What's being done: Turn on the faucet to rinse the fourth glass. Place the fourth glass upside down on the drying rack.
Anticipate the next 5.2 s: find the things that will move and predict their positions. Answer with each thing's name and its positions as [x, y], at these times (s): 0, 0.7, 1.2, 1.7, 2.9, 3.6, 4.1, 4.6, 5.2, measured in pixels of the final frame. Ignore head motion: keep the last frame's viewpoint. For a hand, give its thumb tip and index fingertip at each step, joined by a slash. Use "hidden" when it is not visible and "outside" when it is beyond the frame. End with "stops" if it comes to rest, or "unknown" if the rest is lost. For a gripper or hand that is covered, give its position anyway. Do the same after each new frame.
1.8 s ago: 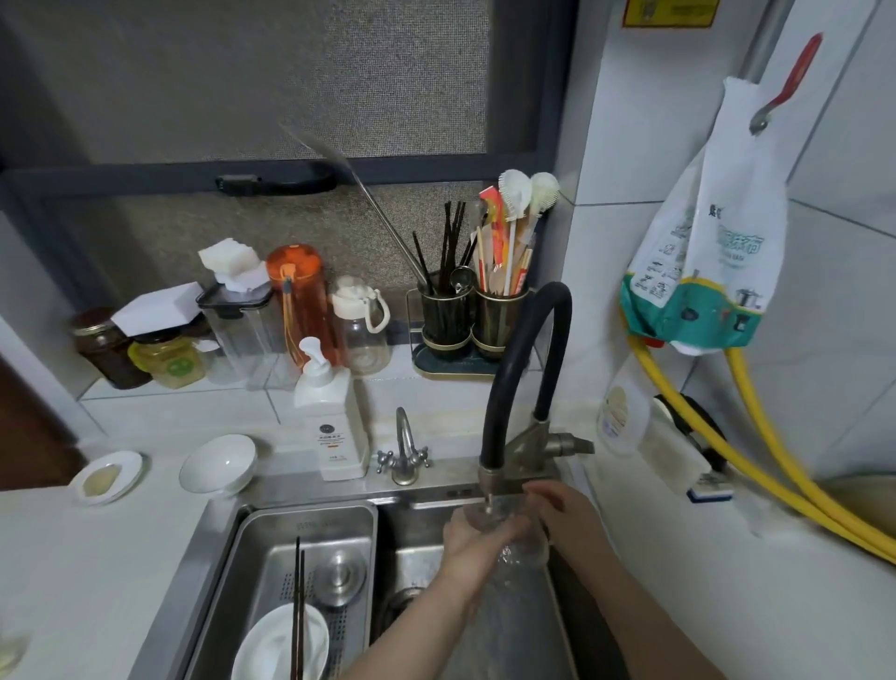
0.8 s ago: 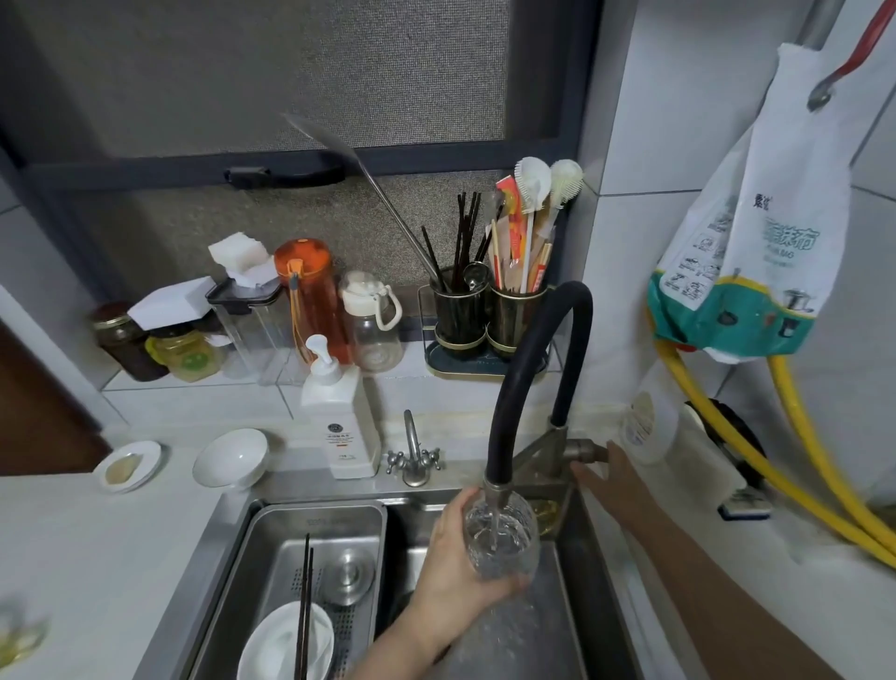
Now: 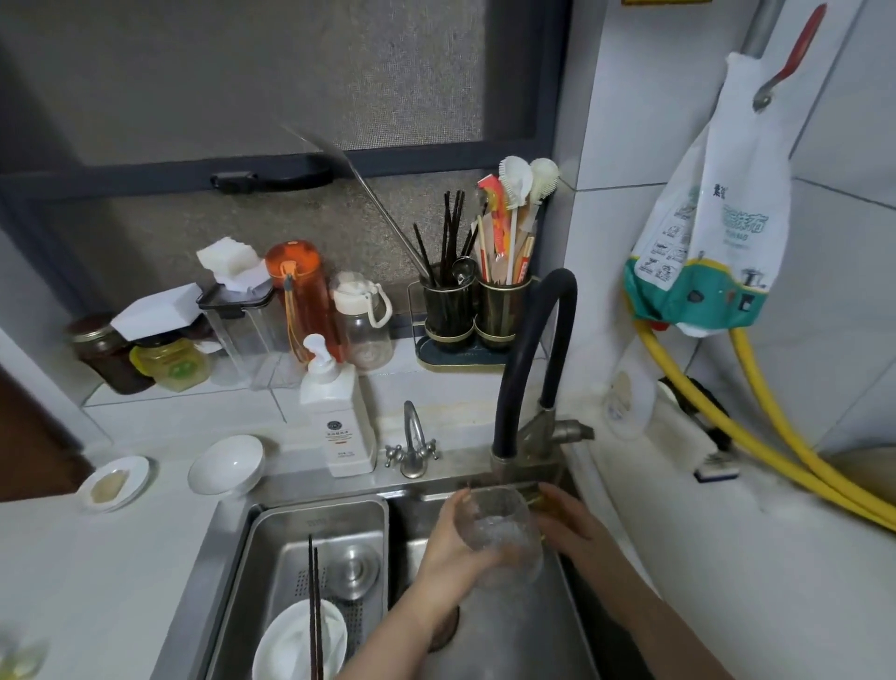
textured glass mug with gold handle: [498, 536] [482, 639] [473, 662] outside outside outside outside outside outside
gold wire drying rack with glasses: [17, 662] [17, 662] [17, 662] [17, 662] [17, 662] [17, 662] [17, 662] outside outside
left hand: [514, 558]/[485, 498] [486, 597]/[480, 617] [445, 590]/[468, 679] [455, 631]/[464, 649] outside outside outside outside outside
right hand: [535, 516]/[532, 490] [544, 613]/[535, 600] [515, 622]/[509, 626] [516, 656]/[521, 621] outside outside outside outside outside

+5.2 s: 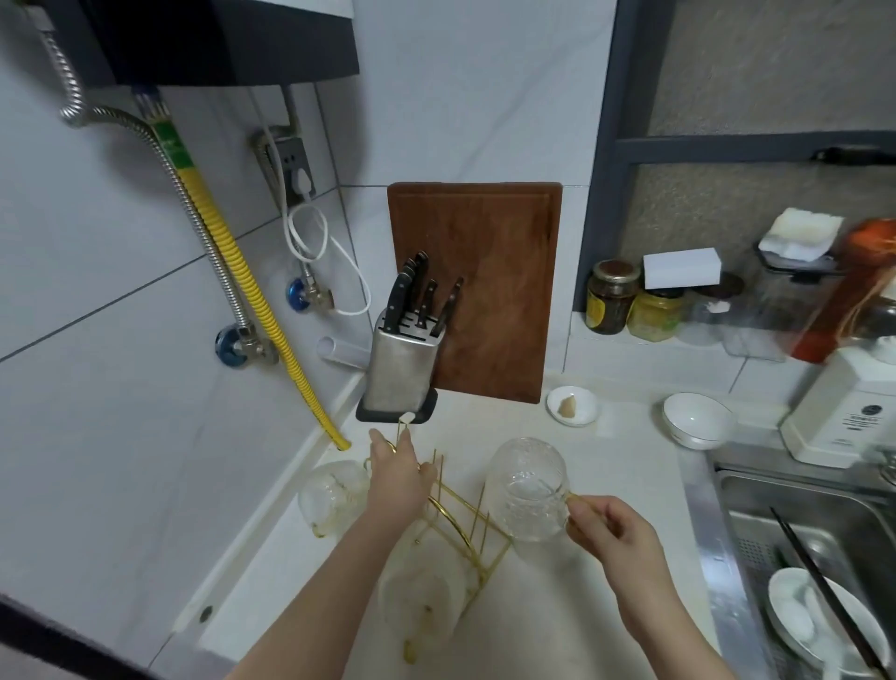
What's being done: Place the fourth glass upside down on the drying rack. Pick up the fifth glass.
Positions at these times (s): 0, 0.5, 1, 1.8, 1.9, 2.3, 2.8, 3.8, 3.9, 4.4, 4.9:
textured glass mug with gold handle: [528, 489] [524, 497] [487, 521] [473, 499] [472, 493] [465, 474] [452, 497] [444, 511] stops
textured glass mug with gold handle: hidden hidden hidden hidden hidden hidden [538, 517] [538, 517] [538, 517] [560, 513] [605, 498]
gold wire drying rack with glasses: [427, 522] [420, 537] [393, 535] stops
left hand: [426, 463]/[405, 439] [411, 471]/[413, 425] [377, 481]/[411, 437] [487, 519]/[472, 449] [484, 503]/[469, 443] [460, 452]/[446, 427] [439, 469]/[433, 451] [476, 474]/[480, 438] [511, 487]/[506, 441] [566, 544]/[506, 487] [609, 533]/[553, 472]
right hand: [571, 505]/[563, 509] [571, 501]/[562, 508] [536, 510]/[527, 524] [496, 508]/[494, 470] [476, 544]/[476, 475] [466, 522]/[481, 434] [454, 530]/[475, 462] [521, 509]/[525, 474] [563, 506]/[560, 480] [584, 526]/[576, 506] [626, 517]/[618, 509]

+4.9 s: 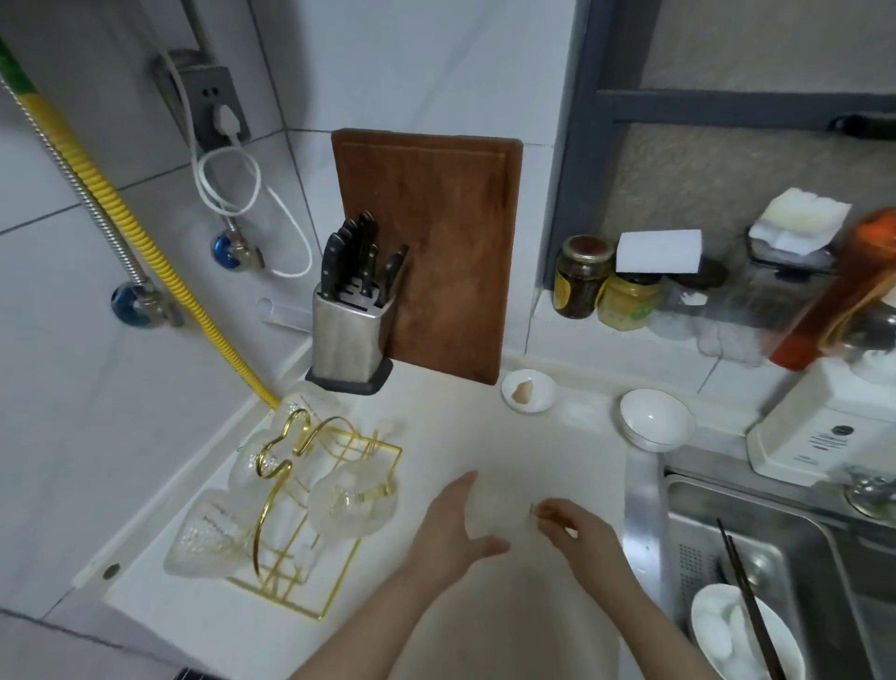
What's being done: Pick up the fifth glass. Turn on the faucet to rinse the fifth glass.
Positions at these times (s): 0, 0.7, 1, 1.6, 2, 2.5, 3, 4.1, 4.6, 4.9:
textured glass mug with gold handle: [501, 508] outside outside outside outside outside outside outside outside outside
left hand: [514, 540]/[472, 467] outside/[823, 607] outside outside outside outside outside outside outside outside
right hand: [541, 523]/[532, 513] outside outside outside outside outside outside outside outside outside

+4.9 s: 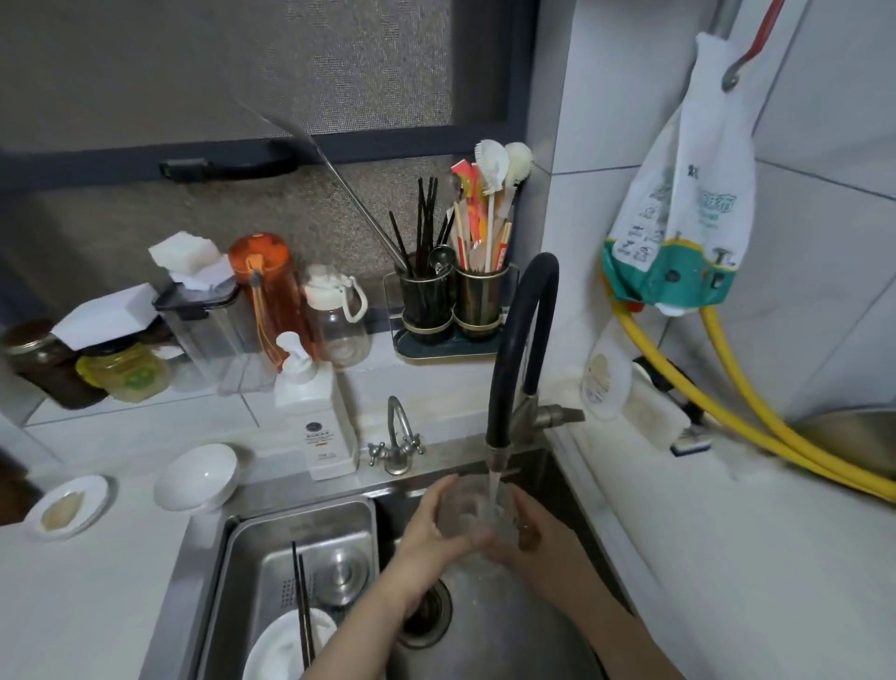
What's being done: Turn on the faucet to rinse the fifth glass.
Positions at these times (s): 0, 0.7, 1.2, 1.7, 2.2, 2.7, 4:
left hand: [497, 542]/[467, 480] [484, 472]/[479, 480] [491, 490]/[462, 462] [494, 495]/[462, 457] [460, 468]/[472, 460] [497, 478]/[472, 459] [511, 525]/[481, 460]
right hand: [475, 545]/[487, 488] [496, 491]/[497, 505] [499, 473]/[481, 478] [501, 481]/[485, 484] [474, 503]/[478, 466] [494, 480]/[483, 482] [519, 490]/[486, 501]

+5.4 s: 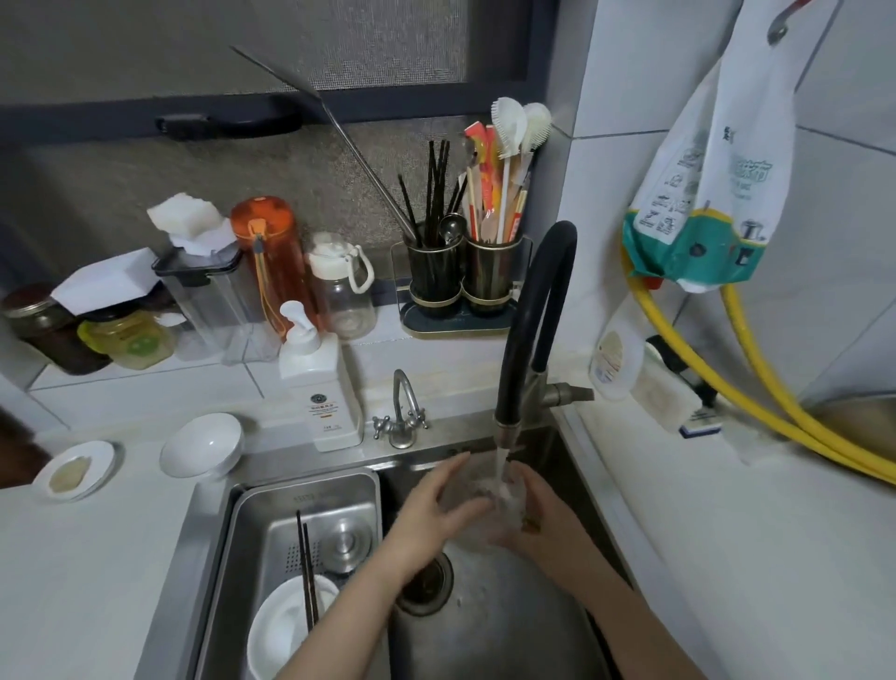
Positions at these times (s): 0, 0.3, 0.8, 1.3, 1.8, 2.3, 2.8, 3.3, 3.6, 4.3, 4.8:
textured glass mug with gold handle: [484, 501] [486, 499] [487, 495] [502, 509] [498, 503] [462, 506] [505, 490] [470, 492] [484, 495] [509, 486] [519, 475]
left hand: [492, 503]/[473, 453] [491, 483]/[473, 449] [476, 468]/[462, 451] [504, 460]/[481, 446] [506, 449]/[489, 448] [457, 446]/[443, 462] [529, 449]/[478, 434] [482, 490]/[442, 450] [513, 523]/[460, 463] [545, 505]/[488, 436] [551, 500]/[506, 436]
right hand: [483, 531]/[492, 469] [480, 518]/[492, 466] [478, 485]/[485, 457] [499, 480]/[512, 478] [496, 461]/[489, 494] [468, 464]/[465, 469] [519, 463]/[496, 486] [480, 460]/[474, 471] [493, 507]/[507, 441] [547, 442]/[550, 418] [544, 411]/[583, 381]

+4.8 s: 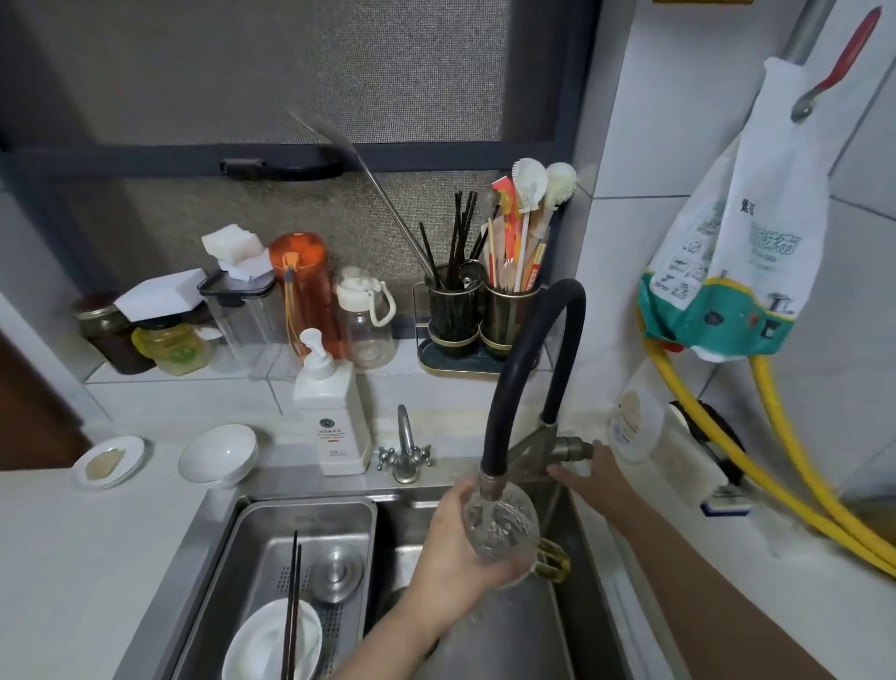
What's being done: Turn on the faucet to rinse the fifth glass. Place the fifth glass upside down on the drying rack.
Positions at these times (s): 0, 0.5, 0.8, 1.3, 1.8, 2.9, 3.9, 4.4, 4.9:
textured glass mug with gold handle: [501, 531] [485, 553] [455, 578] [444, 621] [430, 617] outside outside outside outside
left hand: [531, 563]/[492, 487] [519, 589]/[469, 502] [474, 554]/[430, 529] [458, 571]/[444, 536] [429, 589]/[424, 541] [426, 679]/[405, 637] outside outside outside
right hand: [546, 465]/[594, 438] [528, 499]/[525, 486] [452, 651]/[465, 558] [431, 656]/[464, 574] [447, 620]/[460, 609] outside outside outside outside

